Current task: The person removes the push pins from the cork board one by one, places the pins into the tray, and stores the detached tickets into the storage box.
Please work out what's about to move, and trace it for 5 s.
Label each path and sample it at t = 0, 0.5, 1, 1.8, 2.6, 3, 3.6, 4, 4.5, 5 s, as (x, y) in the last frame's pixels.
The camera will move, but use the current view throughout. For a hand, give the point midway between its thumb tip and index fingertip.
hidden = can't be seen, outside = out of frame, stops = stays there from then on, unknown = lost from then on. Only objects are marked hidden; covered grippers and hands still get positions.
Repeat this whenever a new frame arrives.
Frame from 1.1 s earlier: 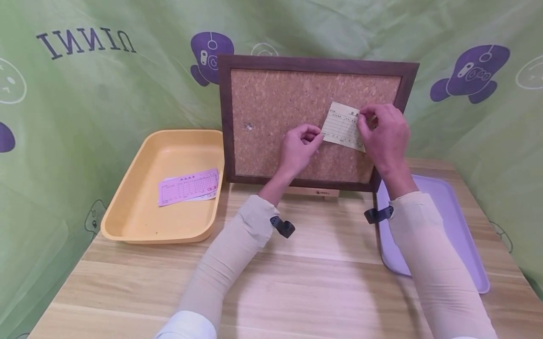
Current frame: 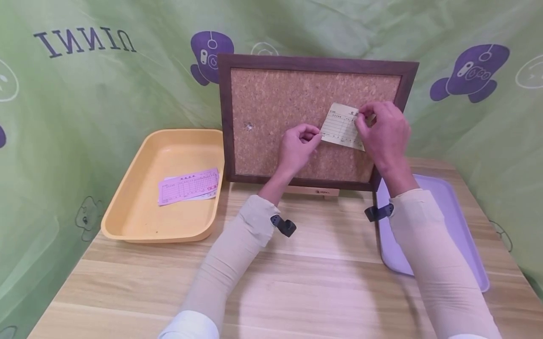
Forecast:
pale yellow paper ticket: (351, 128) (351, 128) (352, 129) (352, 130) (351, 133) (350, 136) (352, 144) (343, 150) (297, 150) (246, 148)
small metal push pin: (358, 113) (358, 113) (358, 113) (358, 117) (359, 121) (361, 128) (373, 145) (382, 157) (394, 170) (403, 179)
left hand: (322, 134) (322, 134) (322, 134) (322, 136) (319, 138) (318, 140) (312, 149) (297, 156) (252, 158) (202, 157)
right hand: (366, 110) (366, 111) (366, 112) (366, 115) (365, 119) (367, 127) (381, 145) (391, 157) (402, 170) (411, 182)

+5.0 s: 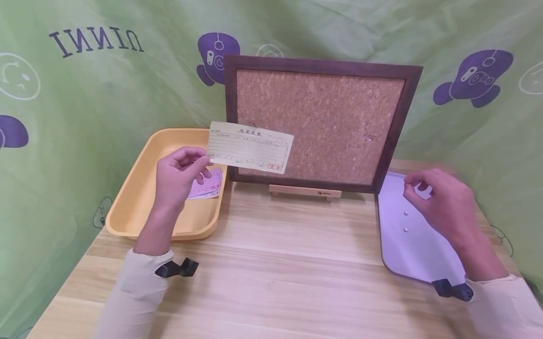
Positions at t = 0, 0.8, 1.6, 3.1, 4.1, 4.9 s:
pale yellow paper ticket: (250, 148) (195, 150) (184, 166) (195, 188) stops
small metal push pin: (406, 182) (410, 199) (411, 209) (413, 220) (412, 225) (413, 225)
left hand: (207, 156) (155, 161) (147, 170) (164, 184) (165, 193) (167, 190)
right hand: (413, 185) (415, 202) (416, 213) (417, 223) (416, 230) (416, 230)

